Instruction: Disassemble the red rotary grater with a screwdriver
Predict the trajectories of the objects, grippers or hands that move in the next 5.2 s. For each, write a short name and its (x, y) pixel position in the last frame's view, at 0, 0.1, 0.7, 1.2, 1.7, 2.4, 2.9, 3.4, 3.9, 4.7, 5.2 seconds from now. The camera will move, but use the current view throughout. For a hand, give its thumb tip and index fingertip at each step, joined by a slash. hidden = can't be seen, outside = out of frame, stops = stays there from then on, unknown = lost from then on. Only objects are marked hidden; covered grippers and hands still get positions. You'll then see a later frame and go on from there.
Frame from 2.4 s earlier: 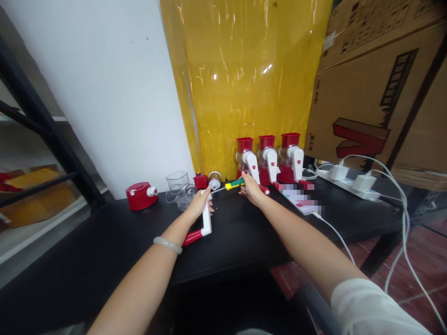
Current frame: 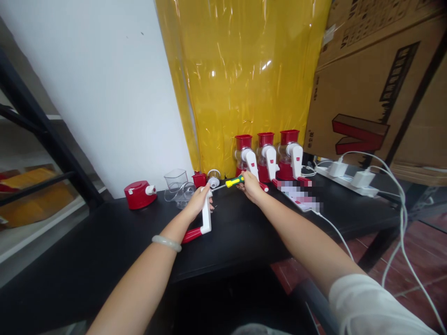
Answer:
yellow and green screwdriver: (231, 182) (231, 182) (233, 176) (235, 182) (232, 185) (234, 185) (230, 191) (232, 194) (235, 195) (242, 196) (242, 196)
white crank handle with red grip: (206, 216) (206, 216) (204, 214) (206, 216) (204, 219) (205, 220) (206, 219) (203, 218) (210, 188) (211, 193) (200, 198)
right hand: (241, 171)/(242, 176) (242, 171)/(243, 176) (245, 167)/(245, 171) (245, 168)/(246, 174) (240, 172)/(241, 178) (240, 173)/(242, 178) (233, 191)/(236, 188) (240, 199)/(237, 194) (218, 187)/(219, 193) (217, 186)/(219, 191) (228, 177)/(233, 185)

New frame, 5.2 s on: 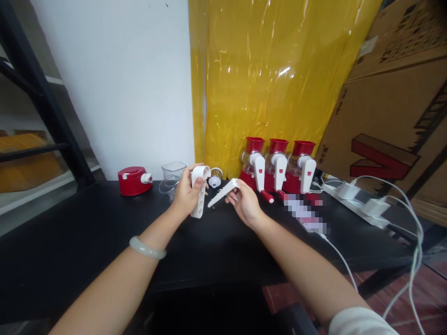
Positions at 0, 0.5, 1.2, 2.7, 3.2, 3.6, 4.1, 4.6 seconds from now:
white crank handle with red grip: (199, 197) (207, 201) (114, 223) (180, 211) (201, 217) (210, 212) stops
white crank arm cover: (223, 193) (228, 190) (138, 210) hidden (140, 207) stops
left hand: (203, 177)/(202, 169) (226, 201)/(221, 190) (145, 211)/(143, 213) (205, 174)/(201, 206) (222, 193)/(219, 214) (218, 217)/(217, 211) (221, 213)/(217, 212) (221, 213)/(218, 213)
right hand: (234, 180)/(238, 189) (235, 181)/(238, 190) (217, 189)/(219, 197) (209, 205)/(202, 199) (214, 206)/(215, 206) (221, 208)/(218, 208) (223, 210)/(220, 210) (223, 210)/(221, 211)

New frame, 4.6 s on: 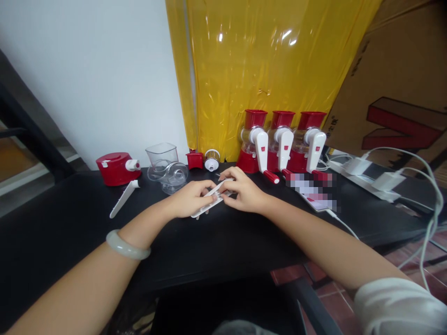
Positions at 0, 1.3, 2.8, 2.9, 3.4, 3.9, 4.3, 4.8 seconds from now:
white crank handle with red grip: (207, 200) (208, 182) (215, 186) (215, 186) (217, 191) (217, 191) (217, 192) (208, 172)
small red latch button: hidden hidden (223, 184) (223, 184) hidden hidden hidden (215, 200)
left hand: (220, 199)/(216, 198) (211, 188)/(207, 186) (219, 191)/(219, 187) (219, 191)/(219, 186) (221, 197)/(221, 186) (220, 197)/(220, 189) (219, 199)/(219, 193) (210, 178)/(209, 174)
right hand: (222, 195)/(220, 196) (225, 196)/(224, 196) (222, 185)/(216, 171) (222, 185)/(216, 172) (223, 190)/(220, 184) (223, 191)/(220, 185) (222, 193)/(220, 188) (230, 180)/(226, 162)

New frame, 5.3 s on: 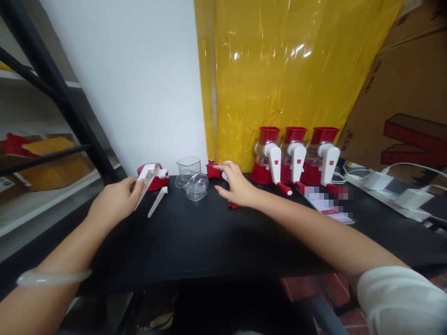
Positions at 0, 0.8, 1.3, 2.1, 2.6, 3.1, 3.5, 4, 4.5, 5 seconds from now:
white crank handle with red grip: (143, 184) (154, 198) (150, 206) (150, 206) (150, 206) (162, 196) (159, 196) stops
clear plastic grater housing: (192, 179) (191, 179) (193, 179) (203, 168) (224, 161) (238, 171) (237, 172) (220, 173) (212, 187) (216, 171)
left hand: (145, 179)/(142, 187) (159, 201)/(153, 203) unknown
right hand: (217, 187)/(211, 168) (186, 176)/(191, 155) (187, 176)/(195, 153) (199, 165)/(208, 139) (219, 156)/(232, 128) (237, 165)/(250, 136) (236, 166)/(249, 138) (219, 157)/(227, 134) (223, 199)/(208, 158) (209, 191)/(229, 151)

